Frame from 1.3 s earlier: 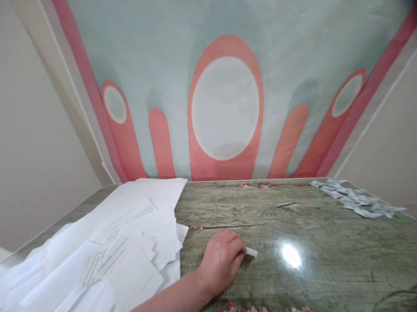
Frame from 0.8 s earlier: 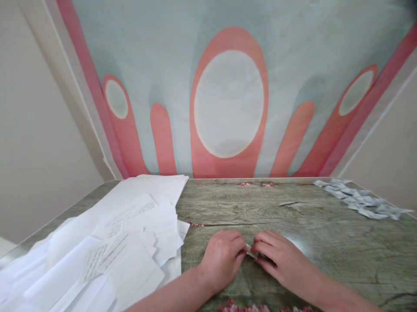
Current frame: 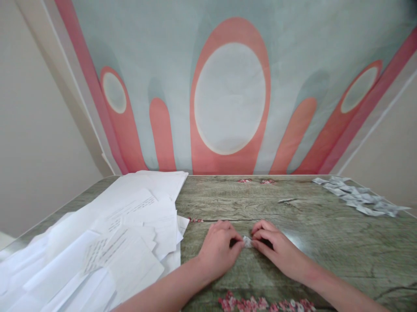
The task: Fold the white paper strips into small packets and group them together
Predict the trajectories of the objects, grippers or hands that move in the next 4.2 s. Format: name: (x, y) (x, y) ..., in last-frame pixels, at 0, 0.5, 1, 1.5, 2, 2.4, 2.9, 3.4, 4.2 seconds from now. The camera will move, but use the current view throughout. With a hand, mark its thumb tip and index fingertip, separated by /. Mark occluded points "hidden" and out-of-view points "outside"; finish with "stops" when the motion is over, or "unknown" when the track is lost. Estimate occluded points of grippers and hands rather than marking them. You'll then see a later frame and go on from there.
left hand: (243, 244)/(244, 246) (242, 239)/(239, 243) (242, 240)/(237, 242) (242, 239)/(238, 240) (242, 239)/(238, 241) (242, 239)/(239, 240) (245, 241)/(246, 241) (245, 265)/(249, 257) (239, 272)/(246, 256)
right hand: (253, 241)/(254, 248) (253, 241)/(257, 246) (254, 242)/(257, 245) (254, 241)/(256, 244) (261, 253)/(246, 248) (258, 250)/(245, 248) (257, 248)/(242, 248) (267, 248)/(246, 249) (264, 249)/(248, 247)

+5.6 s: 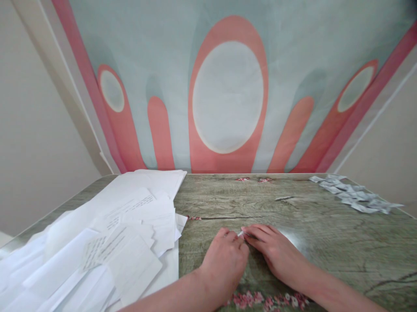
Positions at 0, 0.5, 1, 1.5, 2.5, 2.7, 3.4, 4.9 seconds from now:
small folded white paper: (241, 234) (241, 235) (241, 235) (241, 236) (245, 235) (246, 235) (249, 236) (249, 239)
left hand: (238, 270)/(242, 256) (239, 256)/(240, 253) (237, 263)/(238, 254) (242, 260)/(240, 256) (240, 246)/(241, 247) (244, 248)/(245, 244) (242, 239)/(246, 242) (247, 248)/(253, 238)
right hand: (257, 247)/(240, 238) (258, 247)/(241, 240) (259, 247)/(241, 240) (265, 249)/(241, 236) (252, 240)/(245, 239) (252, 239)/(247, 240) (258, 237)/(254, 240) (252, 245)/(252, 243)

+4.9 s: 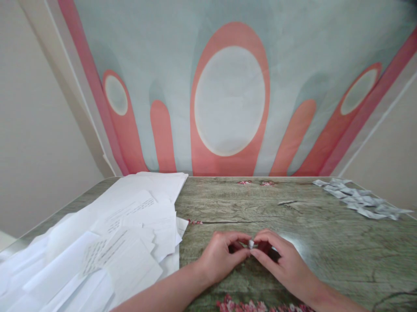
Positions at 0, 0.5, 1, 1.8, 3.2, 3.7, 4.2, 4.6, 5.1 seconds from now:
small folded white paper: (251, 245) (252, 246) (251, 245) (249, 249) hidden (251, 254) stops
left hand: (250, 254)/(255, 244) (251, 254)/(257, 245) (249, 251)/(255, 241) (246, 251)/(252, 250) (249, 282)/(252, 253) (248, 261)/(246, 260) (249, 254)/(247, 256) (246, 246)/(245, 249) (246, 245)/(242, 246)
right hand: (255, 251)/(255, 249) (255, 252)/(252, 250) (259, 249)/(252, 245) (259, 251)/(251, 253) (260, 255)/(246, 250) (258, 255)/(249, 251) (257, 254)/(252, 257) (257, 249)/(255, 256) (256, 248)/(257, 253)

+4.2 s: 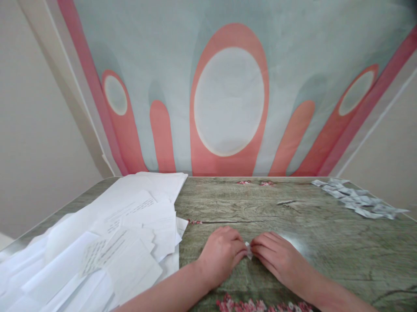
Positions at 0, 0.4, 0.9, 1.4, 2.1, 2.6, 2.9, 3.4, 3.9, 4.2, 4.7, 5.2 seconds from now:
left hand: (248, 253)/(247, 255) (245, 246)/(245, 248) (246, 244)/(241, 245) (245, 244)/(243, 242) (243, 258)/(243, 253) (245, 261)/(244, 251) (245, 261)/(244, 253) (238, 251)/(248, 250) (243, 257)/(249, 250) (245, 250)/(245, 253) (250, 257)/(247, 261) (250, 249)/(248, 250)
right hand: (256, 253)/(251, 256) (256, 249)/(254, 256) (256, 247)/(256, 253) (257, 247)/(248, 246) (261, 258)/(251, 257) (264, 259)/(251, 253) (266, 262)/(253, 258) (262, 255)/(252, 253) (259, 257)/(248, 250) (258, 252)/(247, 241) (256, 255)/(246, 241) (258, 253)/(251, 248)

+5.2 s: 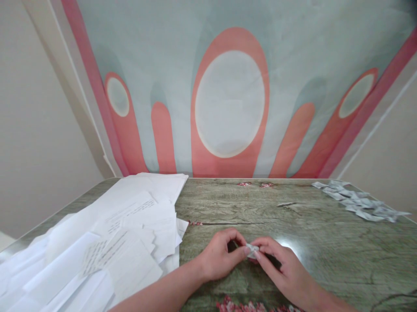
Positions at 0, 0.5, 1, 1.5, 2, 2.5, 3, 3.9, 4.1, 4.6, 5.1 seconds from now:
left hand: (250, 250)/(248, 252) (251, 249)/(254, 253) (250, 250)/(250, 246) (247, 253)/(247, 253) (246, 253)/(244, 255) (248, 252)/(248, 251) (249, 246)/(244, 247) (247, 247)/(250, 242) (247, 247)/(251, 245) (251, 251)/(253, 246) (249, 253)/(247, 248)
right hand: (258, 254)/(251, 250) (263, 256)/(251, 250) (263, 253)/(254, 255) (258, 249)/(256, 256) (258, 252)/(256, 258) (257, 251)/(256, 259) (256, 245)/(258, 253) (255, 243)/(255, 247) (255, 244)/(256, 248) (254, 246)/(256, 249) (254, 248)/(257, 254)

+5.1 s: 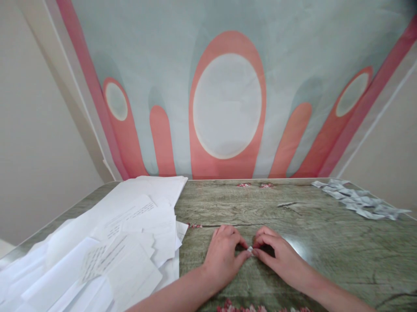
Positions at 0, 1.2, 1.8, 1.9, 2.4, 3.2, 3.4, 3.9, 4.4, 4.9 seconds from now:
small folded white paper: (251, 251) (251, 251) (249, 244) (249, 242) (245, 229) (246, 234) (246, 235) (249, 232) (249, 229) (247, 228)
left hand: (250, 255)/(248, 250) (250, 258)/(247, 250) (246, 248)/(246, 246) (246, 245)/(245, 243) (242, 233)/(243, 233) (243, 237)/(243, 238) (243, 238)/(244, 239) (246, 236)/(246, 237) (246, 231)/(246, 236) (243, 229)/(241, 235)
right hand: (255, 251)/(258, 256) (256, 254)/(254, 254) (252, 247)/(249, 252) (252, 242)/(249, 248) (249, 233)/(249, 238) (251, 236)/(249, 238) (252, 236)/(249, 240) (253, 233)/(252, 236) (253, 231)/(253, 239) (251, 230)/(254, 238)

